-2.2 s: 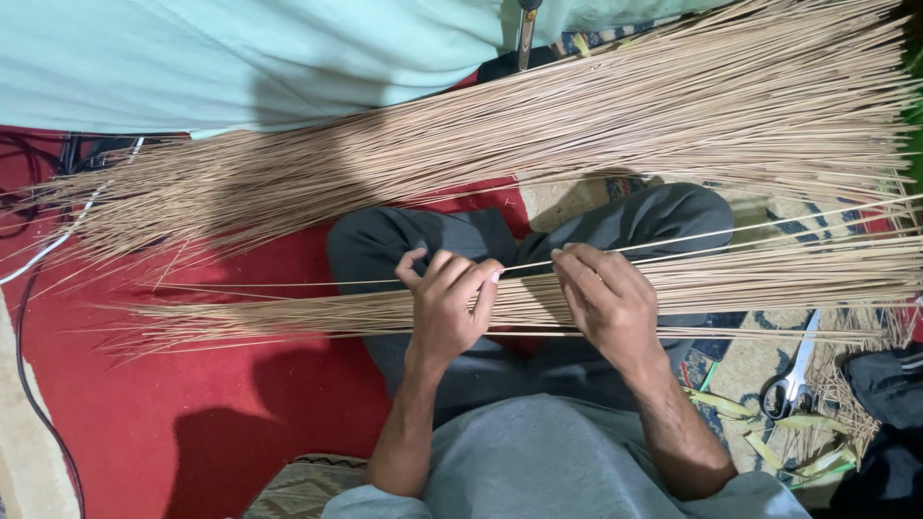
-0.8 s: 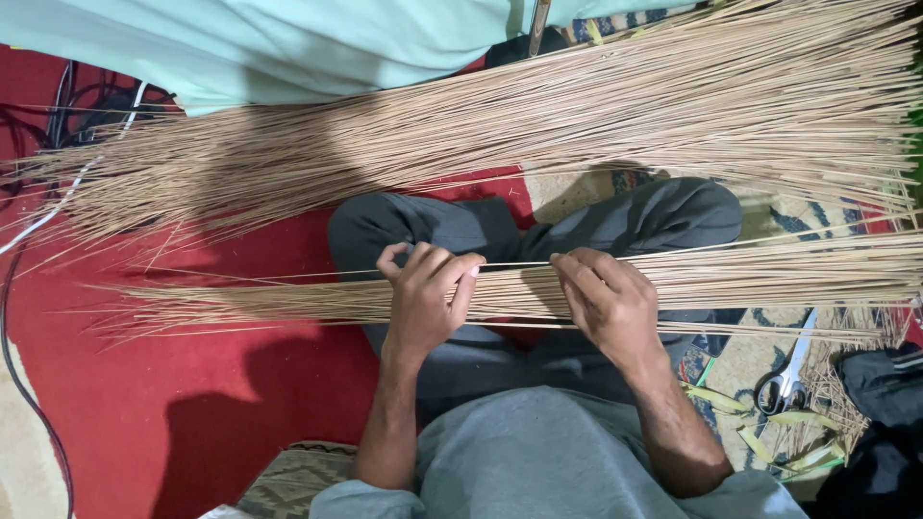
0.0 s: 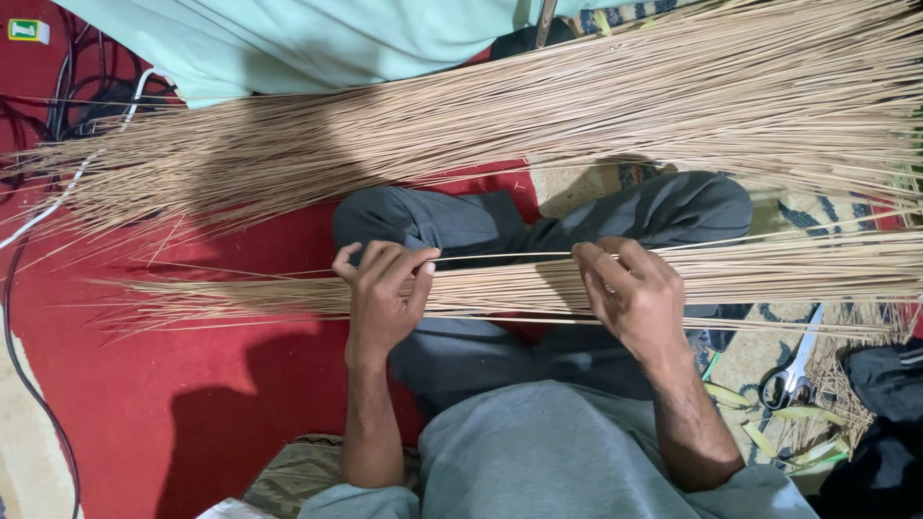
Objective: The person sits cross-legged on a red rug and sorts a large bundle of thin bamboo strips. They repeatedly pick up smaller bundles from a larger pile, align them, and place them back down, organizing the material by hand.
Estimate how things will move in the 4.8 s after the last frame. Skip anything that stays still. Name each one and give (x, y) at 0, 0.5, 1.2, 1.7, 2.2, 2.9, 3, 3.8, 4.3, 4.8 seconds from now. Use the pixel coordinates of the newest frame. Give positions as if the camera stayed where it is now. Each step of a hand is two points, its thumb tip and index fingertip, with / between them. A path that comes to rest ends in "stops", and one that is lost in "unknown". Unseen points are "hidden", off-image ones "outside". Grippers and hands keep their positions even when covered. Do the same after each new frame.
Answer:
single thin bamboo strip: (534, 254) (535, 251) (533, 262) (534, 262) (539, 255) (541, 256) (540, 255) (543, 265) (546, 269) (539, 272)
left hand: (430, 266)/(438, 260) (364, 263)/(375, 261) (468, 268)/(475, 264) (470, 273)/(474, 267) (402, 270)/(408, 267) (459, 270)/(465, 268) (449, 269)/(456, 266) (492, 280)/(492, 265) (496, 285)/(499, 276) (490, 281)/(496, 274)
right hand: (587, 262)/(582, 257) (579, 257)/(576, 254) (570, 264)/(555, 260) (570, 263)/(556, 261) (637, 253)/(625, 251) (642, 249)/(628, 245) (642, 249)/(628, 245) (599, 267)/(586, 264) (618, 269)/(606, 265) (603, 275)/(592, 270)

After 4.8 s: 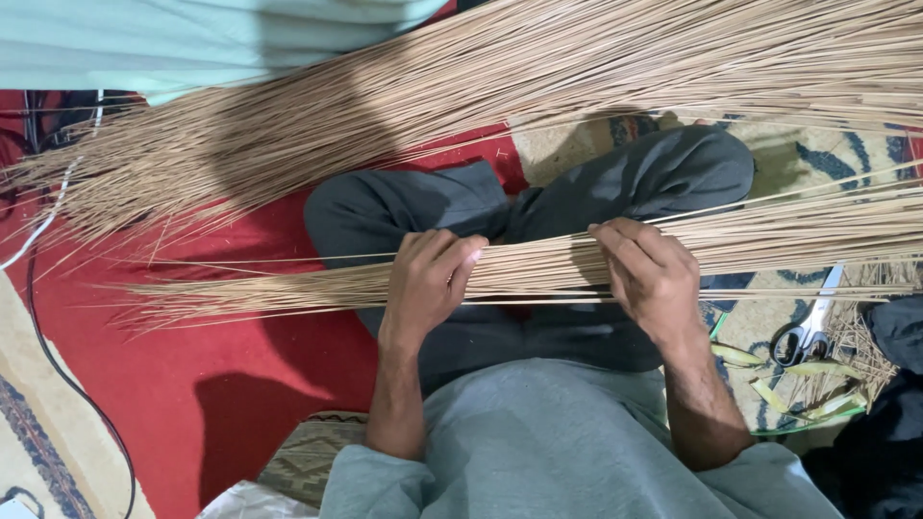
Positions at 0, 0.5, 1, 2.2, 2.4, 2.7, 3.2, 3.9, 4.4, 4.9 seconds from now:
single thin bamboo strip: (534, 241) (527, 243) (521, 235) (515, 234) (515, 234) (511, 229) (514, 242) hidden hidden hidden
left hand: (479, 255)/(487, 247) (452, 255)/(463, 253) (404, 253)/(412, 252) (412, 254)/(418, 252) (421, 251)/(429, 247) (380, 254)/(381, 250) (374, 263)/(375, 252) (371, 270)/(375, 266) (403, 234)/(402, 227) (438, 214)/(442, 206)
right hand: (605, 238)/(592, 234) (608, 243)/(610, 229) (672, 220)/(675, 213) (647, 218)/(638, 213) (615, 221)/(610, 217) (665, 204)/(658, 202) (634, 220)/(631, 210) (595, 260)/(585, 250) (598, 270)/(584, 249) (573, 303)/(552, 237)

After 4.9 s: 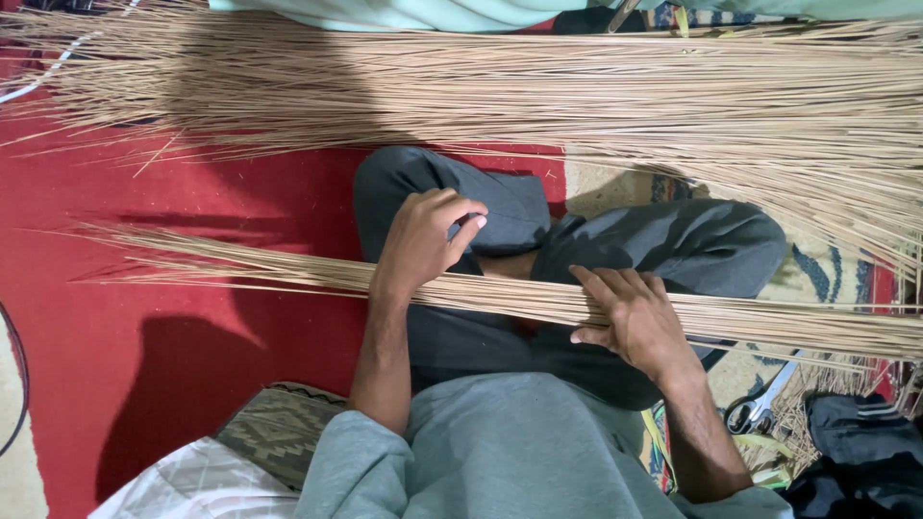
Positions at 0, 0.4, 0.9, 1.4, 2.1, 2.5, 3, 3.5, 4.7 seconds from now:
single thin bamboo strip: hidden hidden hidden hidden hidden (491, 132) (453, 144) (409, 168) (331, 245)
left hand: (482, 220)/(487, 213) (501, 193)/(507, 193) (500, 192)/(501, 189) (497, 191)/(503, 188) (496, 195)/(503, 190) (500, 196)/(507, 190) (559, 162)/(578, 123) (389, 171)/(396, 164) (529, 260)/(534, 252)
right hand: (577, 339)/(573, 272) (627, 175)/(628, 159) (575, 107)/(580, 115) (614, 106)/(610, 104) (641, 110)/(638, 106) (622, 123)/(619, 122) (598, 139)/(584, 137) (717, 185)/(712, 177) (643, 257)/(630, 253)

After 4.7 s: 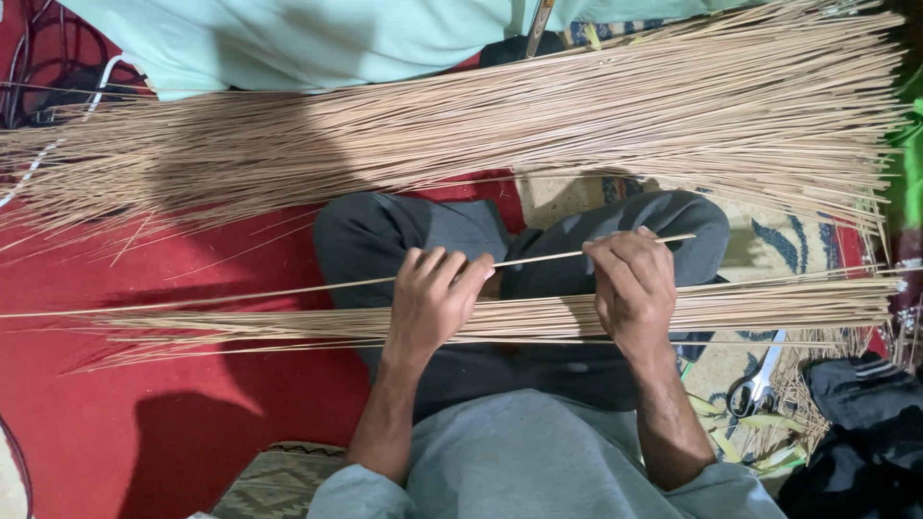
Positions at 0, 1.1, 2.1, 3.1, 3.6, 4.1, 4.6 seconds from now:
single thin bamboo strip: (296, 291) (324, 286) (424, 289) (512, 273) (554, 284) (591, 289) (595, 291)
left hand: (488, 272)/(492, 264) (464, 281)/(464, 272) (474, 290)/(489, 286) (431, 285)/(446, 273) (466, 296)/(482, 284) (442, 301)/(456, 294) (362, 296)/(366, 286)
right hand: (598, 250)/(583, 249) (641, 262)/(626, 259) (569, 287)/(557, 280) (603, 273)/(592, 266) (550, 287)/(543, 283) (537, 304)/(535, 296) (535, 303)/(528, 298)

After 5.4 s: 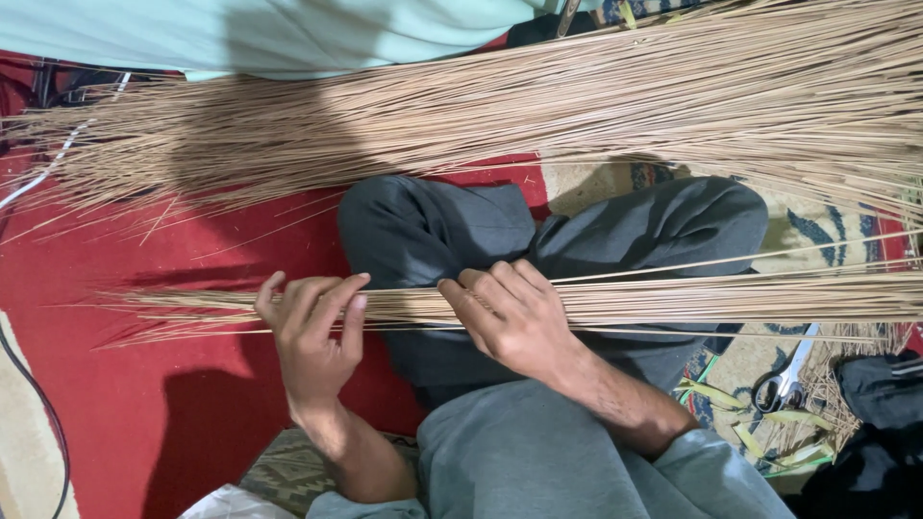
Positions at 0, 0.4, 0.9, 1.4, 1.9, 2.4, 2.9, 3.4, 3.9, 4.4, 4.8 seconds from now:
single thin bamboo strip: (600, 275) (593, 274) (533, 285) (492, 285) (462, 282) (472, 285) (474, 287) (482, 285) (490, 284) (488, 287) (467, 288)
left hand: (362, 293)/(368, 280) (367, 293)/(377, 288) (429, 295)/(436, 295) (449, 296)/(453, 283) (405, 286)/(414, 287) (479, 290)/(481, 289) (496, 291)/(496, 284) (488, 291)/(483, 282) (468, 288)/(468, 290) (495, 298)/(490, 296) (505, 300)/(494, 285)
right hand: (451, 294)/(443, 289) (476, 292)/(470, 285) (483, 305)/(475, 291) (521, 294)/(512, 281) (563, 272)/(555, 269) (545, 287)/(538, 274) (543, 293)/(529, 281) (551, 285)/(540, 277) (567, 284)/(557, 275) (554, 294)/(543, 282) (564, 289)/(548, 281)

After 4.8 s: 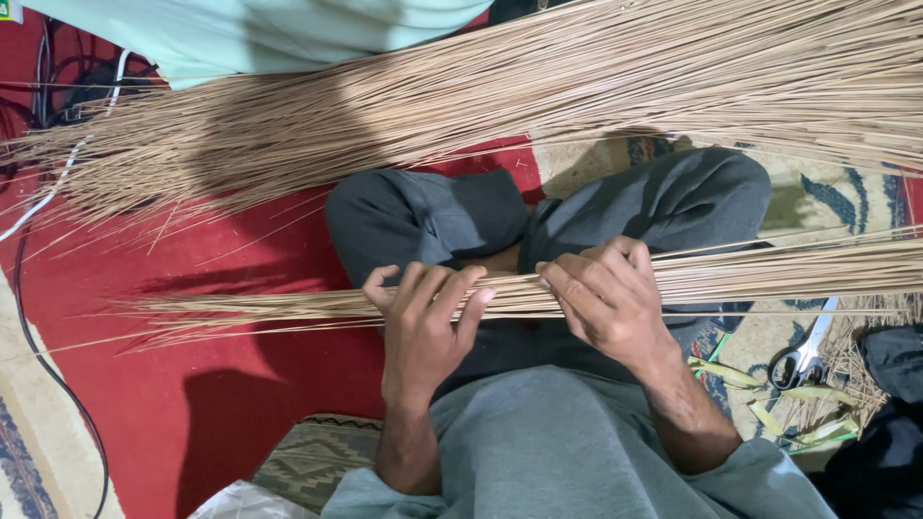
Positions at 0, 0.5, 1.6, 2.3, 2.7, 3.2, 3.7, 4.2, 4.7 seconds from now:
single thin bamboo strip: (454, 284) (423, 288) (352, 307) (354, 304) (368, 303) (380, 300) (410, 299) (513, 288) (503, 279)
left hand: (494, 294)/(483, 279) (470, 287)/(465, 283) (493, 288)/(489, 289) (491, 290)/(484, 289) (461, 291)/(457, 285) (479, 297)/(477, 288) (492, 303)/(491, 295) (488, 298)/(486, 294) (459, 290)/(460, 289)
right hand: (553, 280)/(538, 272) (567, 274)/(555, 265) (559, 282)/(545, 263) (556, 278)/(546, 266) (593, 274)/(575, 266) (578, 287)/(568, 280) (565, 294)/(558, 291) (574, 290)/(572, 283) (618, 280)/(620, 274)

